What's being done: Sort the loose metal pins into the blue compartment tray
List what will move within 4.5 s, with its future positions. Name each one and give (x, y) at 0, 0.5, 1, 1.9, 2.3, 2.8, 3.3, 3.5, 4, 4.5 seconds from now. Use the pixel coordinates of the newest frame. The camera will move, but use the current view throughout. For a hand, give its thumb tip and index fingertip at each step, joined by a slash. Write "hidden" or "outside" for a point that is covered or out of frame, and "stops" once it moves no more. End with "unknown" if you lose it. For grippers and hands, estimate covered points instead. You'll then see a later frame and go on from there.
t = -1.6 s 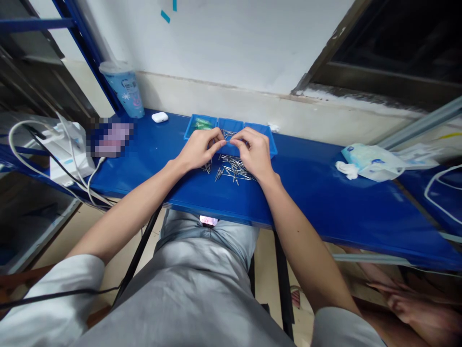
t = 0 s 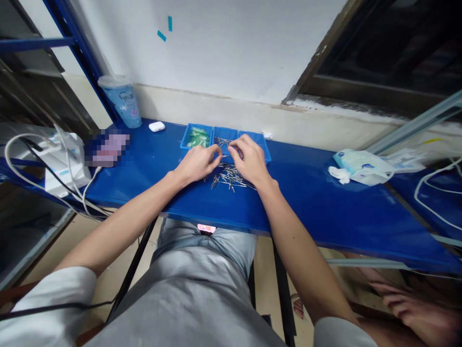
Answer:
left hand: (219, 157)/(220, 157) (219, 150)/(219, 151) (221, 155)/(221, 153) (221, 152)/(219, 152) stops
right hand: (230, 148)/(227, 150) (228, 148)/(228, 153) (224, 149)/(228, 156) (223, 152)/(218, 152) (223, 153)/(220, 155) (223, 152)/(221, 156) (223, 153)/(221, 157) (223, 153)/(220, 157) (223, 153)/(222, 157) (220, 152)/(225, 157)

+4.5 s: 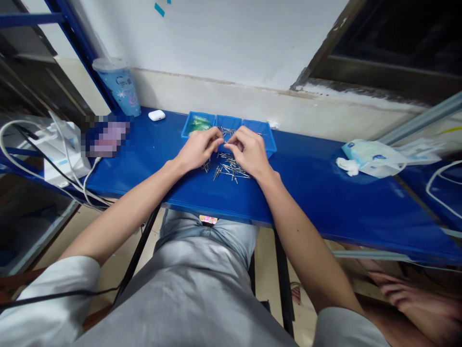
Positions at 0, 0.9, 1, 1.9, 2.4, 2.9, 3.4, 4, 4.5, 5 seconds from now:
thin metal pin: (224, 143) (225, 141) (225, 141) (267, 113) hidden hidden hidden hidden hidden hidden
thin metal pin: hidden hidden hidden hidden hidden hidden (226, 142) (226, 140) (256, 122) hidden
left hand: (226, 139)/(222, 144) (224, 140)/(221, 144) (223, 139)/(221, 144) (222, 162)/(223, 164) (219, 162)/(219, 165) (223, 154)/(222, 155) (222, 144)/(223, 144) (222, 141)/(222, 145) (220, 150)/(220, 151) (221, 159)/(219, 159)
right hand: (223, 142)/(228, 148) (225, 141)/(227, 147) (227, 140)/(226, 146) (272, 118)/(267, 123) (243, 130)/(241, 134) (231, 139)/(230, 145) (230, 140)/(225, 141) (229, 140)/(225, 144) (259, 123)/(254, 130) (267, 126)/(267, 120)

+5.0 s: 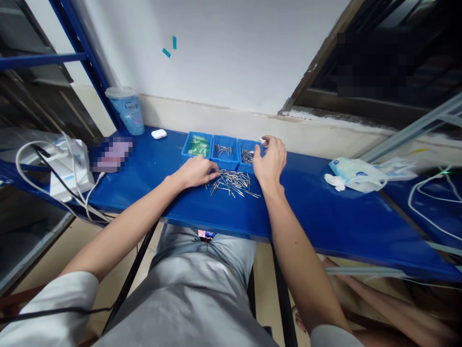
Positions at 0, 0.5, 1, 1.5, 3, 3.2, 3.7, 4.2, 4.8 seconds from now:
thin metal pin: hidden hidden (221, 162) (222, 159) (223, 156) (225, 154) (259, 139) hidden hidden
left hand: (218, 174)/(216, 174) (215, 177)/(215, 178) (219, 165)/(218, 163) (220, 159)/(219, 161) (220, 158)/(219, 160) (219, 158)/(219, 160) (216, 161)/(217, 162) (218, 172)/(219, 170) (215, 172)/(214, 172)
right hand: (259, 145)/(260, 140) (232, 156)/(228, 157) (223, 160)/(222, 167) (224, 160)/(222, 160) (229, 154)/(224, 159) (235, 150)/(229, 152) (268, 137)/(265, 138) (238, 146)/(235, 153) (226, 156)/(228, 165)

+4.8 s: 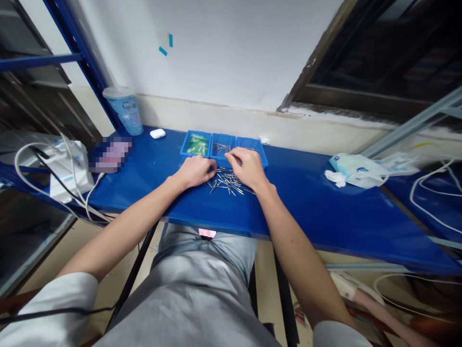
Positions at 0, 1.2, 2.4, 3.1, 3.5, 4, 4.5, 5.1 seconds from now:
thin metal pin: hidden (221, 159) (220, 157) (223, 155) (224, 155) (220, 160) (222, 155) (256, 131)
left hand: (214, 170)/(213, 170) (217, 161)/(219, 159) (219, 159)/(218, 159) (218, 156)/(217, 158) (217, 158)/(217, 159) (217, 161)/(218, 162) (219, 156)/(219, 159) (217, 171)/(217, 171)
right hand: (225, 154)/(228, 163) (224, 159)/(224, 164) (223, 157)/(220, 160) (227, 152)/(228, 157) (229, 152)/(230, 157) (222, 158)/(225, 162) (226, 152)/(225, 158) (261, 136)/(262, 133)

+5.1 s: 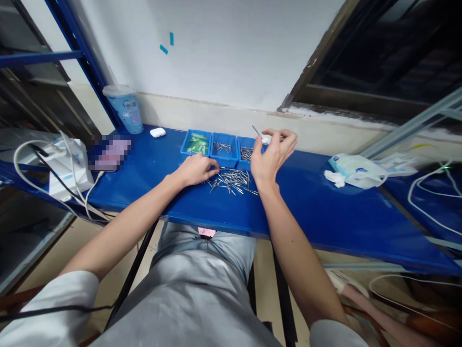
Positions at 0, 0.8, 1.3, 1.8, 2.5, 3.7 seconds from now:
left hand: (217, 170)/(217, 170) (215, 165)/(216, 166) (218, 162)/(219, 159) (218, 162)/(219, 161) (215, 159)/(218, 158) (216, 160)/(216, 165)
right hand: (261, 136)/(262, 133) (225, 159)/(224, 161) (223, 158)/(225, 163) (218, 160)/(221, 162) (221, 160)/(218, 162) (224, 156)/(222, 159)

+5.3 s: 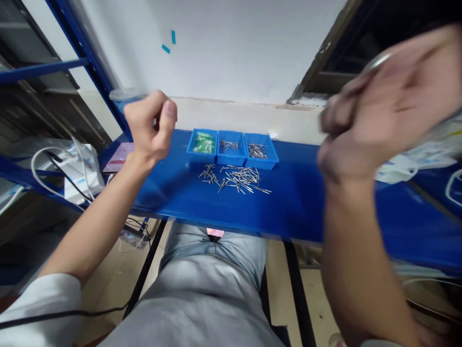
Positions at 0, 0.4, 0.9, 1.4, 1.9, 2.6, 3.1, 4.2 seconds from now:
thin metal pin: hidden hidden (235, 150) (231, 149) (231, 142) (277, 134) hidden hidden
left hand: (172, 99)/(169, 126) (201, 118)/(204, 131) (228, 152)/(223, 154) (230, 147)/(228, 154) (231, 140)/(230, 146) (225, 159)/(222, 165) (216, 181)/(206, 184) (230, 151)/(228, 153)
right hand: (436, 31)/(346, 65) (283, 110)/(270, 130) (241, 148)/(238, 152) (234, 149)/(232, 154) (237, 138)/(232, 144) (286, 134)/(283, 133) (261, 145)/(258, 145) (228, 158)/(225, 160)

